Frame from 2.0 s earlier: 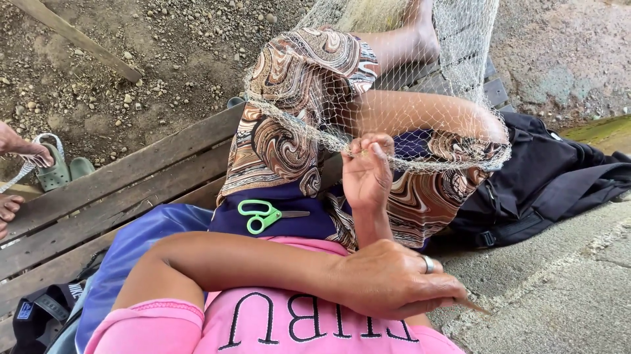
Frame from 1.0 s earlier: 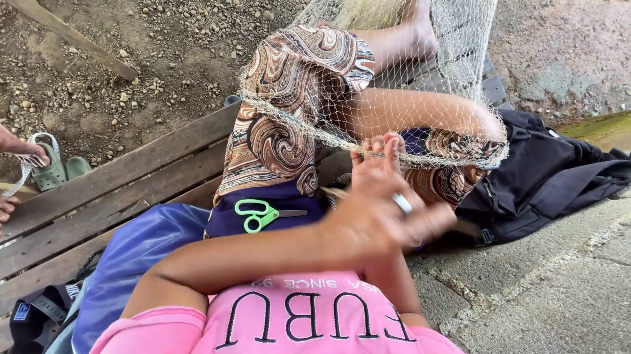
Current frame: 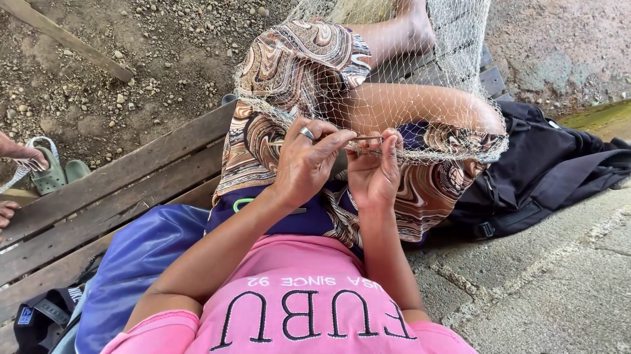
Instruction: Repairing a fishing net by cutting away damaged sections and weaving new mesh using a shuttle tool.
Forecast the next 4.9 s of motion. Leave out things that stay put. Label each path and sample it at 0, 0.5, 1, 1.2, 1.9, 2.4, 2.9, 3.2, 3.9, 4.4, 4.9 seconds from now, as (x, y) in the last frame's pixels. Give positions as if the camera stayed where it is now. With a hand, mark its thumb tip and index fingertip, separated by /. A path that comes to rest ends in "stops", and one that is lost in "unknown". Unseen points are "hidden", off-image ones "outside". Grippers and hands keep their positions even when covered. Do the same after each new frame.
wooden netting shuttle: (335, 139) (363, 137) (401, 68) (404, 64) (424, 93) (314, 48) (324, 95) (347, 254) (343, 161) (340, 110) (353, 123)
white fishing net: (385, 86) (388, 85) (418, 89) (422, 89) (448, 100) (388, 84) stops
left hand: (341, 138)/(354, 137) (404, 144)/(413, 140) (389, 86)/(402, 77) (391, 85)/(403, 69) (410, 116)/(431, 92) (275, 6)/(282, 9) (319, 106)/(336, 99) (372, 274)/(404, 284) (368, 142)/(361, 163) (334, 106)/(349, 116) (384, 151)/(386, 156)
right hand: (393, 140)/(386, 137) (384, 134)/(380, 126) (372, 143)/(376, 135) (368, 144)/(378, 141) (369, 146)/(382, 144) (367, 145)/(374, 145) (374, 138)/(381, 136) (377, 133)/(379, 131) (384, 135)/(383, 132) (389, 139)/(384, 136) (384, 142)/(386, 137)

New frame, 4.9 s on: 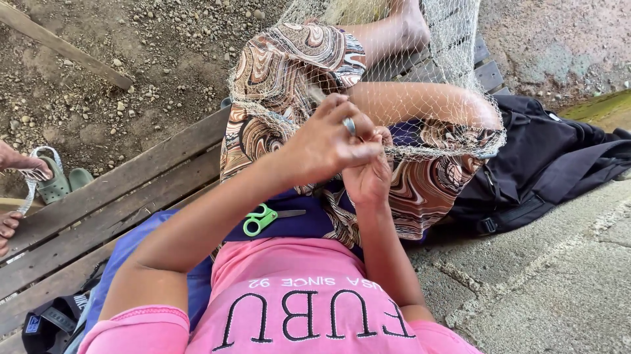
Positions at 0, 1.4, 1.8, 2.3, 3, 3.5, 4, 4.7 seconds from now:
wooden netting shuttle: (345, 123) (345, 140) (356, 137) (411, 61) (457, 35) (316, 83) (352, 128) (438, 220)
white fishing net: (383, 83) (384, 83) (385, 83) (437, 91) (454, 96) (383, 84) stops
left hand: (377, 150)/(380, 155) (341, 146)/(356, 122) (356, 144)/(370, 121) (406, 73)/(419, 68) (438, 54)/(446, 51) (315, 95)/(326, 80) (342, 139)/(356, 123) (470, 250)/(469, 245)
right hand: (379, 140)/(381, 136) (370, 135)/(374, 132) (371, 136)/(376, 131) (356, 147)/(377, 138) (358, 141)/(373, 140) (383, 130)/(381, 127) (393, 134)/(385, 130) (383, 133)/(377, 133)

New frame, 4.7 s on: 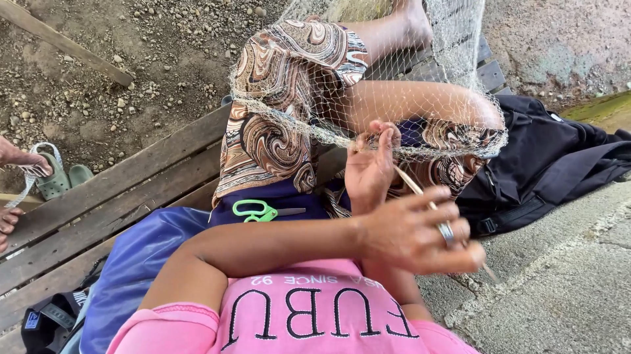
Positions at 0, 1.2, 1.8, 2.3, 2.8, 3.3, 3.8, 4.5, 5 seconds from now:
wooden netting shuttle: (442, 218) (422, 250) (309, 136) (335, 131) (361, 130) (425, 156) (385, 126) (334, 85) (356, 189)
white fishing net: (383, 83) (382, 83) (384, 82) (385, 81) (386, 81) (385, 80) (398, 77) (388, 79) (384, 81)
left hand: (474, 249)/(474, 244) (455, 265)/(449, 271) (327, 132)/(344, 129) (339, 131)/(353, 130) (375, 143)/(385, 133) (452, 170)/(450, 165) (396, 145)/(418, 143) (362, 127)/(355, 125) (366, 226)/(361, 227)
right hand: (386, 131)/(380, 131) (376, 141)/(382, 134) (371, 138)/(382, 122) (371, 140)/(385, 118) (370, 138)/(384, 111) (373, 134)/(379, 106) (379, 139)/(376, 107) (366, 135)/(370, 108) (365, 142)/(369, 116)

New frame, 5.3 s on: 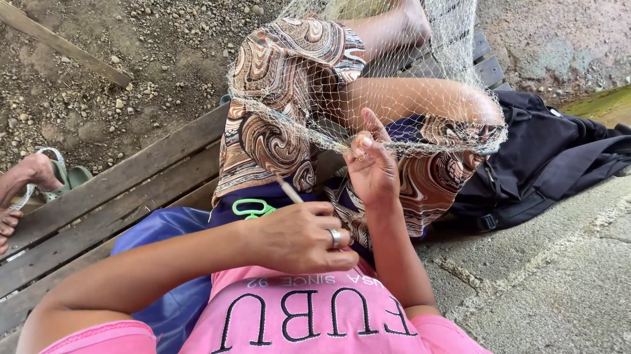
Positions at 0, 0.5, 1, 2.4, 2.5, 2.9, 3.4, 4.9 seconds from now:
wooden netting shuttle: (311, 216) (317, 251) (340, 252) (326, 81) (330, 88) (374, 183) (334, 234) (333, 234)
white fishing net: (381, 80) (378, 79) (379, 80) (393, 80) (395, 80) (392, 79) (385, 81) (383, 79)
left hand: (352, 256)/(340, 257) (340, 269)/(349, 272) (361, 280)/(369, 279) (363, 128)/(373, 131) (369, 135)/(377, 141) (389, 230)/(388, 230) (361, 258)/(368, 255) (360, 248)/(368, 246)
right hand: (363, 141)/(368, 111) (357, 140)/(370, 112) (361, 147)/(375, 126) (375, 139)/(375, 122) (373, 139)/(374, 122) (375, 140)/(366, 134) (369, 145)/(374, 110) (362, 134)/(378, 107)

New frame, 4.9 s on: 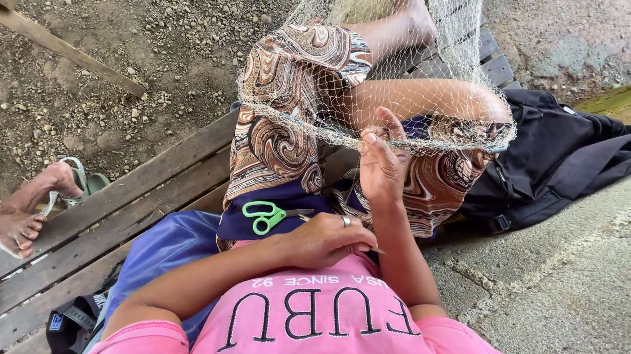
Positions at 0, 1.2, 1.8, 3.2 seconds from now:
wooden netting shuttle: (340, 234) (365, 229) hidden (454, 145)
green-handled scissors: (272, 214) (272, 214) hidden (353, 164)
left hand: (367, 247)/(375, 245) (390, 246)/(398, 243) (307, 199)/(304, 197) (361, 180)/(363, 176)
right hand: (368, 135)/(384, 109) (388, 130)/(379, 125) (398, 174)/(380, 182) (476, 122)/(432, 133)

